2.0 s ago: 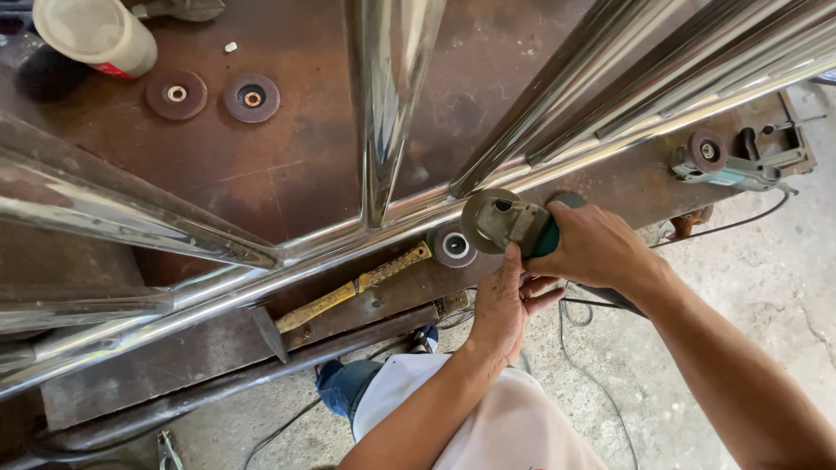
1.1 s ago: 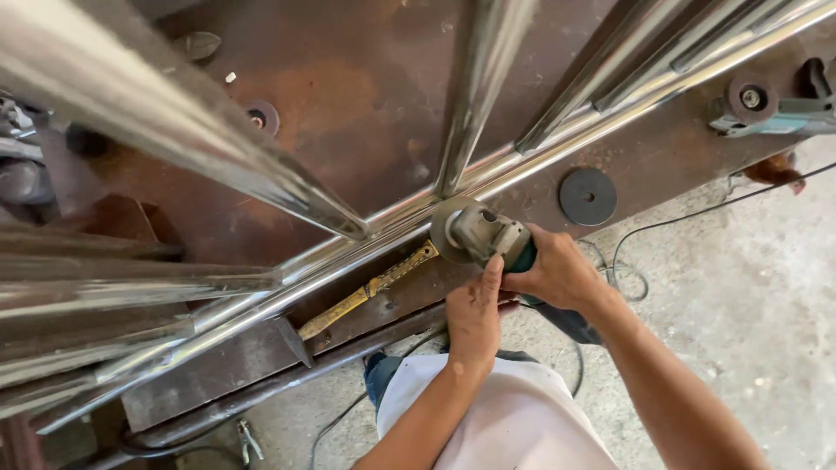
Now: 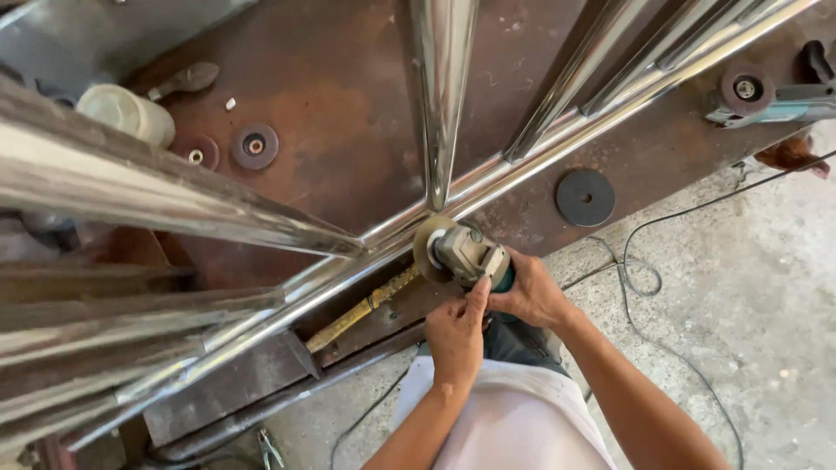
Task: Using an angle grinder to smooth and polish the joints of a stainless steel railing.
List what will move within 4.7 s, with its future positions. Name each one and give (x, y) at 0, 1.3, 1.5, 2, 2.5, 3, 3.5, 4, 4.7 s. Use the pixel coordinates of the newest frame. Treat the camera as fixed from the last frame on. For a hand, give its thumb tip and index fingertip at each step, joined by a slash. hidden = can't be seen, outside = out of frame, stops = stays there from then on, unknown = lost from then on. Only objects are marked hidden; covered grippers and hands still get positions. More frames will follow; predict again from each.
teal angle grinder with polishing disc: (495, 270) (472, 261) (473, 267) (469, 273) (468, 271) (471, 266) (483, 266) (484, 265) (472, 259)
left hand: (486, 288)/(483, 320) (457, 286)/(475, 298) (467, 291)/(481, 311) (471, 287)/(489, 309) (466, 292)/(478, 308) (473, 285)/(477, 305) (483, 288)/(486, 287) (479, 284)/(495, 281) (468, 274)/(473, 269)
right hand: (480, 303)/(482, 264) (469, 300)/(469, 242) (460, 308)/(465, 259) (474, 308)/(469, 251) (463, 308)/(465, 255) (459, 307)/(462, 256) (488, 302)/(488, 250) (498, 296)/(489, 240) (477, 287)/(468, 231)

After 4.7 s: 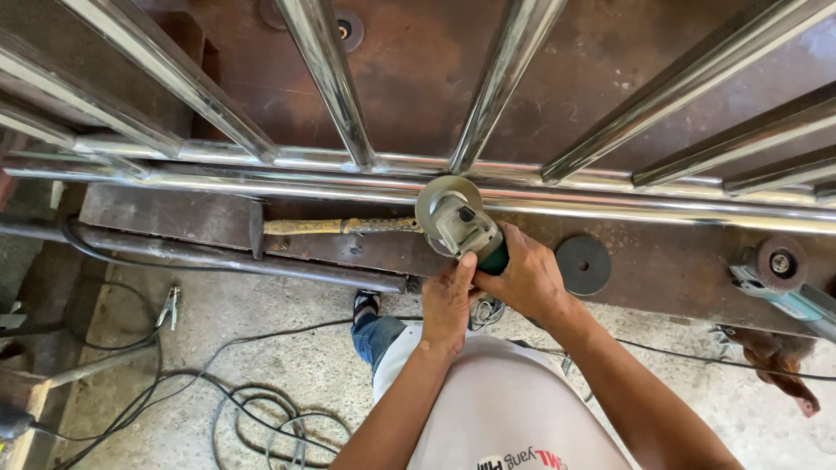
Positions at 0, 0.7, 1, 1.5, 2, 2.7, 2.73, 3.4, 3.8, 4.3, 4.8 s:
teal angle grinder with polishing disc: (485, 248) (483, 249) (483, 251) (481, 258) (480, 256) (504, 268) (507, 269) (510, 267) (516, 269) (508, 269) (505, 265)
left hand: (478, 253)/(480, 257) (477, 251)/(479, 266) (474, 260)/(471, 270) (471, 261)/(467, 283) (467, 256)/(458, 275) (491, 267)/(488, 286) (494, 270)/(491, 289) (503, 267)/(500, 288) (509, 262)/(504, 289) (499, 270)/(495, 303) (488, 263)/(496, 292)
right hand: (471, 275)/(494, 226) (470, 274)/(491, 226) (467, 276)/(492, 230) (454, 279)/(489, 244) (440, 266)/(475, 254) (469, 285)/(507, 270) (472, 288)/(511, 272) (481, 290)/(517, 264) (487, 292)/(524, 262) (485, 296)/(521, 267) (482, 290)/(524, 272)

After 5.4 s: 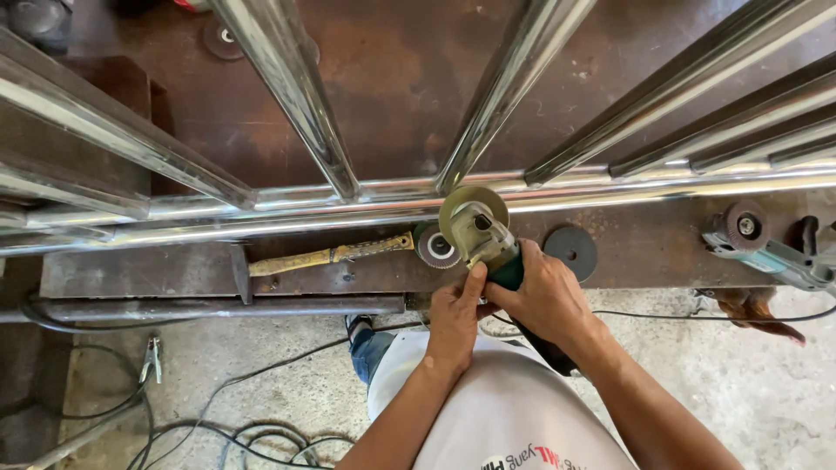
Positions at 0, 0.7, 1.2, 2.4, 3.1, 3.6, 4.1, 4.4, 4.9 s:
teal angle grinder with polishing disc: (500, 262) (492, 267) (493, 263) (508, 262) (514, 250) (507, 253) (502, 261) stops
left hand: (485, 262)/(498, 283) (475, 269)/(486, 295) (475, 265)/(491, 288) (497, 264)/(505, 278) (512, 257)/(516, 267) (509, 259)/(504, 274) (504, 269)/(500, 281) (499, 273)/(492, 290) (500, 274)/(492, 288)
right hand: (483, 291)/(515, 255) (476, 296)/(511, 265) (477, 293)/(512, 265) (496, 289)/(515, 240) (505, 279)/(518, 222) (499, 285)/(510, 229) (485, 293)/(498, 242) (483, 299)/(495, 249) (480, 296)/(492, 249)

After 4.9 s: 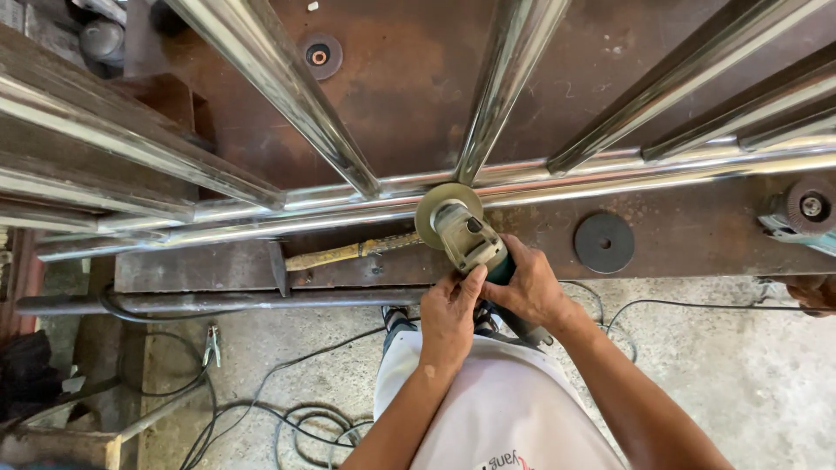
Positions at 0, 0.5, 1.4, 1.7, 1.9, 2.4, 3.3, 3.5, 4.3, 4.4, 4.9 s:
teal angle grinder with polishing disc: (491, 258) (491, 261) (484, 259) (485, 249) (483, 250) (484, 248) (487, 253) (482, 255) (484, 257) (497, 261) (536, 257)
left hand: (482, 268)/(481, 281) (483, 268)/(476, 283) (476, 271)/(468, 285) (478, 258)/(466, 272) (477, 256)/(464, 270) (475, 257)/(466, 268) (475, 261)/(486, 279) (467, 258)/(476, 283) (475, 259)/(478, 274) (492, 261)/(492, 283) (527, 260)/(518, 277)
right hand: (470, 289)/(486, 241) (465, 290)/(476, 252) (466, 285)/(469, 253) (467, 270)/(469, 249) (465, 271)/(467, 252) (464, 269)/(468, 254) (471, 279)/(496, 255) (465, 282)/(497, 254) (476, 287)/(500, 249) (483, 294)/(509, 257) (507, 280)/(528, 260)

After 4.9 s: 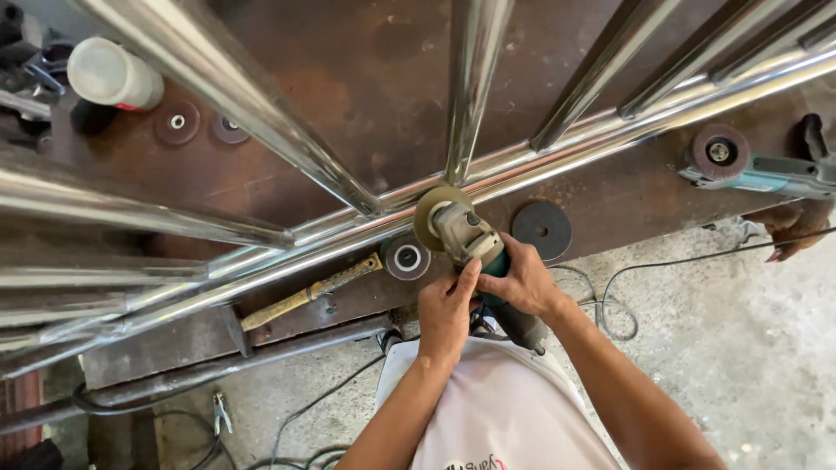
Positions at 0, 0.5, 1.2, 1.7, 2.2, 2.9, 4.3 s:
teal angle grinder with polishing disc: (489, 256) (495, 256) (493, 259) (494, 257) (499, 266) (532, 250) (513, 251)
left hand: (476, 263)/(478, 280) (491, 268)/(487, 284) (487, 268)/(486, 284) (490, 266)/(484, 282) (485, 273)/(485, 273) (516, 251)/(515, 267) (512, 282)/(499, 261)
right hand: (467, 286)/(484, 260) (474, 281)/(484, 262) (474, 292)/(486, 261) (469, 286)/(488, 245) (473, 280)/(493, 262) (501, 255)/(517, 238) (513, 255)/(496, 245)

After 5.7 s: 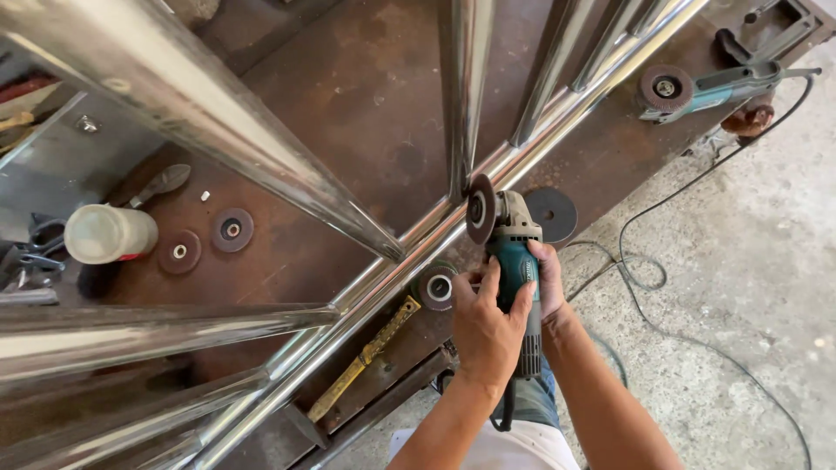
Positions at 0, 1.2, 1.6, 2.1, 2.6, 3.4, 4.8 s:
teal angle grinder with polishing disc: (513, 251) (501, 263) (519, 270) (530, 270) (522, 255) (528, 252) (519, 260)
left hand: (536, 285)/(495, 258) (501, 306)/(481, 271) (517, 345)/(514, 327) (535, 294)/(510, 291) (528, 262)/(516, 269) (529, 264)/(520, 267) (517, 269)/(513, 286)
right hand: (532, 231)/(497, 247) (526, 253)/(483, 255) (483, 278)/(506, 265) (506, 296)/(530, 258) (508, 287)/(521, 241) (513, 286)/(523, 238) (500, 295)/(511, 258)

